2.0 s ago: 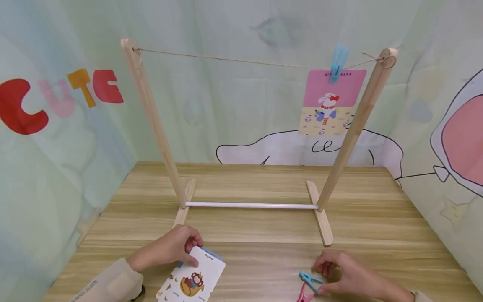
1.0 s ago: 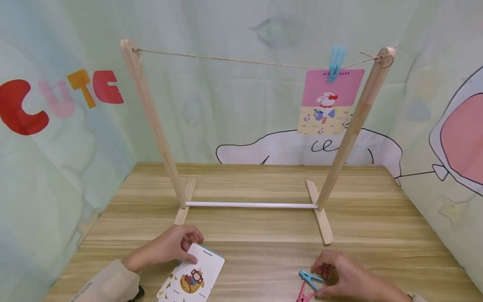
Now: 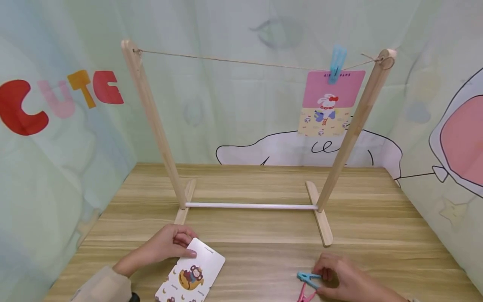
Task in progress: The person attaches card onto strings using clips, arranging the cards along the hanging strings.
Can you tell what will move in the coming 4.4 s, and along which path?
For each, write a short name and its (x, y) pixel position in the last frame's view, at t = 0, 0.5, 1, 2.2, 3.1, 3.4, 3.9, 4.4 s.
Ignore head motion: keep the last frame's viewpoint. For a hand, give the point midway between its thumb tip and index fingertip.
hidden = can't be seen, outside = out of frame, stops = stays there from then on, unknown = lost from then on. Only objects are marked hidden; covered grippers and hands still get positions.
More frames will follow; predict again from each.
white monkey card: (192, 276) (191, 274) (191, 273) (206, 241) (216, 219) (218, 214) (223, 207) (228, 199)
blue clothespin: (309, 279) (310, 277) (311, 269) (311, 233) (308, 204) (309, 199) (310, 189) (308, 176)
left hand: (189, 245) (189, 245) (189, 244) (196, 215) (203, 194) (204, 190) (209, 184) (213, 176)
right hand: (303, 282) (307, 275) (307, 265) (306, 226) (306, 200) (307, 194) (306, 184) (305, 172)

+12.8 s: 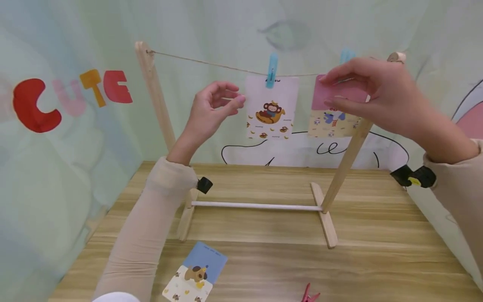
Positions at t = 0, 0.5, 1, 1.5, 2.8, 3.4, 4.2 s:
left hand: (232, 97) (221, 107) (211, 120) (213, 144) (211, 188) (203, 209) (197, 233)
right hand: (318, 97) (317, 132) (317, 161) (311, 199) (303, 255) (307, 276) (309, 283)

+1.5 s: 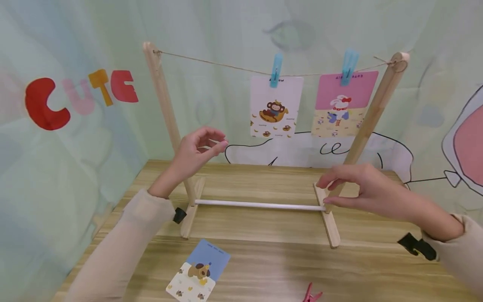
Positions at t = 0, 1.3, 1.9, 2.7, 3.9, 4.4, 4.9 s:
left hand: (217, 143) (215, 185) (207, 207) (201, 230) (199, 246) stops
right hand: (313, 196) (305, 252) (308, 273) (311, 280) (311, 284) stops

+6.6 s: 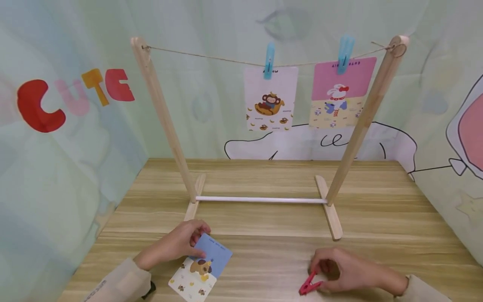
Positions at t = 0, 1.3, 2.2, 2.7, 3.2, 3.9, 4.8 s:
blue and white dog card: (201, 268) (201, 258) (208, 238) (207, 228) (204, 218) (202, 197) (200, 168)
red clothespin: (309, 284) (315, 266) (312, 239) (310, 234) (306, 223) (302, 200) (296, 181)
left hand: (200, 242) (197, 234) (197, 218) (195, 211) (192, 201) (188, 182) (184, 155)
right hand: (306, 278) (308, 260) (304, 232) (302, 227) (298, 217) (296, 196) (289, 177)

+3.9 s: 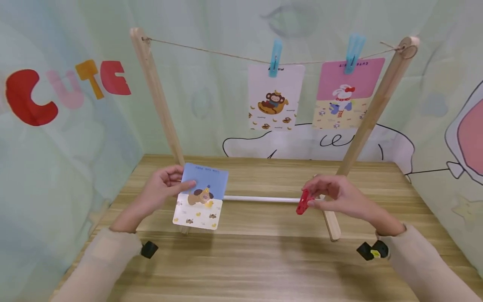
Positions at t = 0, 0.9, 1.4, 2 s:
blue and white dog card: (201, 196) (200, 167) (200, 155) (199, 141)
red clothespin: (303, 201) (298, 182) (293, 170) (287, 150)
left hand: (186, 181) (183, 153) (182, 141) (181, 126)
right hand: (297, 197) (291, 177) (287, 165) (282, 146)

